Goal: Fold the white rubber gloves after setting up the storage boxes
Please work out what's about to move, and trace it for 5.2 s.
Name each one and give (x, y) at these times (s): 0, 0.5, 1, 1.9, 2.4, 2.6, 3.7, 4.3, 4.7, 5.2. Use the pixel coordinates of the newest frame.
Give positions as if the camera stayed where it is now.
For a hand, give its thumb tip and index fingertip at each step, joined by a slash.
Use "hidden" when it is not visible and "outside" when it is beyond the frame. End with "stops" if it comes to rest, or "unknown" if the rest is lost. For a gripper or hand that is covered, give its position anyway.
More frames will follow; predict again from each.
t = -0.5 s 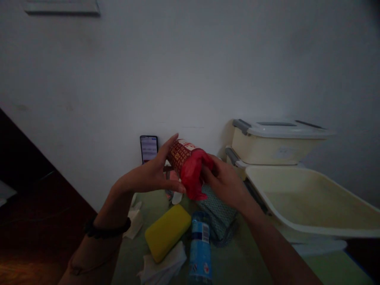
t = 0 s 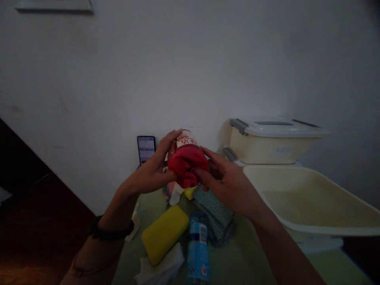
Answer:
red roll of garbage bags: (186, 157) (191, 157) (195, 158) (189, 161) (185, 167) (184, 168) (184, 164) (192, 156) (195, 153) (198, 162)
left hand: (187, 174)/(182, 132) (188, 168)/(186, 136) (193, 181)/(192, 136) (187, 174)/(188, 137) (184, 173)/(188, 143) (184, 173)/(187, 142) (187, 173)/(185, 138) (187, 171)/(185, 141) (188, 165)/(174, 142) (178, 165)/(178, 164)
right hand: (195, 171)/(191, 151) (195, 177)/(196, 149) (197, 171)/(201, 146) (197, 172)/(198, 144) (190, 190)/(195, 148) (189, 196)/(196, 149) (193, 181)/(195, 148) (202, 163)/(200, 141) (224, 142)/(201, 142) (218, 144)/(202, 151)

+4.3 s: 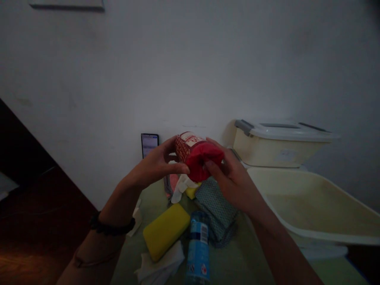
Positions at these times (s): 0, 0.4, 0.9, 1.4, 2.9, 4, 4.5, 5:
red roll of garbage bags: (197, 155) (200, 152) (205, 161) (199, 167) (188, 168) (188, 173) (190, 175) (195, 176)
left hand: (191, 170)/(190, 140) (192, 164)/(179, 140) (182, 163)/(183, 163) (183, 173)/(181, 159) (183, 188)/(190, 142) (182, 199)/(193, 147) (188, 188)/(192, 152) (162, 148)/(138, 138)
right hand: (207, 162)/(205, 140) (229, 142)/(206, 141) (223, 144)/(206, 151) (218, 146)/(206, 152) (186, 189)/(197, 143) (185, 194)/(193, 150) (187, 185)/(193, 153) (192, 178)/(198, 163)

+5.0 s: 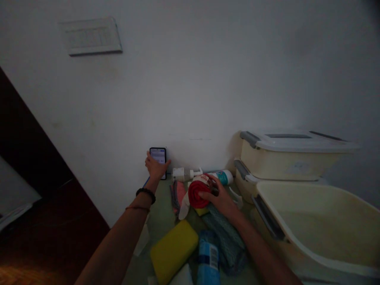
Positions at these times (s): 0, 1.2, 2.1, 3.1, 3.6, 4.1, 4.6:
red roll of garbage bags: (202, 190) (201, 194) (198, 176) (198, 178) (203, 184) (206, 187) (216, 185)
left hand: (169, 161)/(147, 152) (167, 160)/(150, 152) (192, 171)/(195, 153) (202, 219)/(189, 131) (184, 181)/(190, 177) (178, 193)/(189, 168) (182, 194)/(193, 167)
right hand: (199, 192)/(205, 176) (201, 196)/(204, 178) (194, 191)/(208, 157) (205, 221)/(210, 153) (202, 218)/(203, 162) (212, 209)/(209, 166) (214, 206)/(223, 157)

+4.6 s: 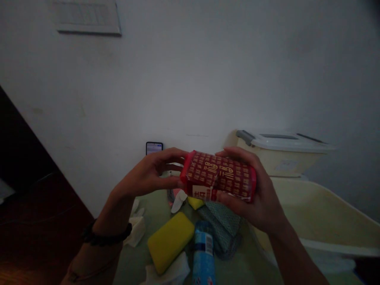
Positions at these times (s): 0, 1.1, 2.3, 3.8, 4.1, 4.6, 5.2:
red roll of garbage bags: (218, 177) (216, 186) (217, 177) (198, 164) (209, 158) (206, 160) (204, 163)
left hand: (185, 185)/(196, 160) (188, 172)/(195, 178) (192, 181)/(189, 176) (180, 146)/(183, 152) (186, 149)/(182, 149) (181, 149)/(192, 152) (190, 167)/(194, 155)
right hand: (215, 196)/(226, 151) (232, 186)/(229, 159) (225, 180)/(227, 158) (211, 177)/(213, 151) (221, 167)/(223, 146) (222, 169)/(223, 148) (223, 178)/(214, 152)

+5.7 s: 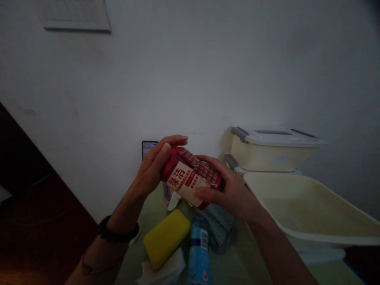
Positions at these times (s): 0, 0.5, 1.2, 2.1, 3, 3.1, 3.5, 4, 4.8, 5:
red roll of garbage bags: (192, 176) (198, 167) (202, 168) (183, 158) (201, 155) (203, 155) (205, 158) (202, 164) (214, 163) (206, 165)
left hand: (170, 145)/(186, 140) (181, 145)/(190, 139) (185, 149)/(196, 148) (171, 145)/(172, 140) (181, 156)/(185, 149) (182, 158)/(183, 150) (181, 161)/(183, 160) (176, 161)/(179, 168) (184, 178)/(199, 178) (177, 173)/(188, 178)
right hand: (193, 193)/(194, 159) (197, 187)/(198, 152) (200, 178)/(199, 151) (187, 148)/(193, 147) (208, 145)/(209, 140) (208, 145)/(209, 140) (211, 146)/(212, 139) (210, 150)/(211, 141) (229, 147)/(217, 140) (218, 150)/(210, 145)

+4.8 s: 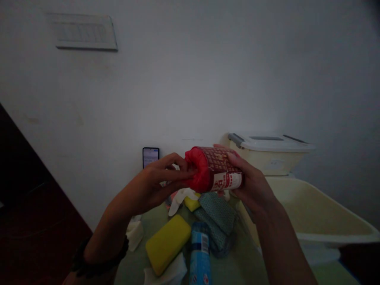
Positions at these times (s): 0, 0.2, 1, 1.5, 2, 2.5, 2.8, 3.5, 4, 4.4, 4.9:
red roll of garbage bags: (213, 169) (205, 171) (201, 165) (203, 163) (201, 167) (202, 159) (198, 162) (209, 177) (275, 193) (270, 207) (264, 209)
left hand: (185, 183)/(200, 182) (179, 178)/(189, 183) (180, 164)/(179, 153) (180, 163)/(185, 163) (188, 168)/(184, 171) (178, 148)/(183, 135) (184, 152)/(184, 141) (204, 164)/(199, 154) (220, 189)/(221, 186) (210, 214)/(215, 205) (209, 215)/(214, 208)
right hand: (226, 153)/(216, 147) (216, 156)/(209, 151) (211, 153)/(208, 148) (212, 153)/(210, 150) (210, 157)/(212, 143) (222, 151)/(219, 138) (216, 159)/(226, 137) (210, 196)/(211, 164) (266, 190)/(275, 189) (254, 199)/(260, 207) (260, 208)/(261, 212)

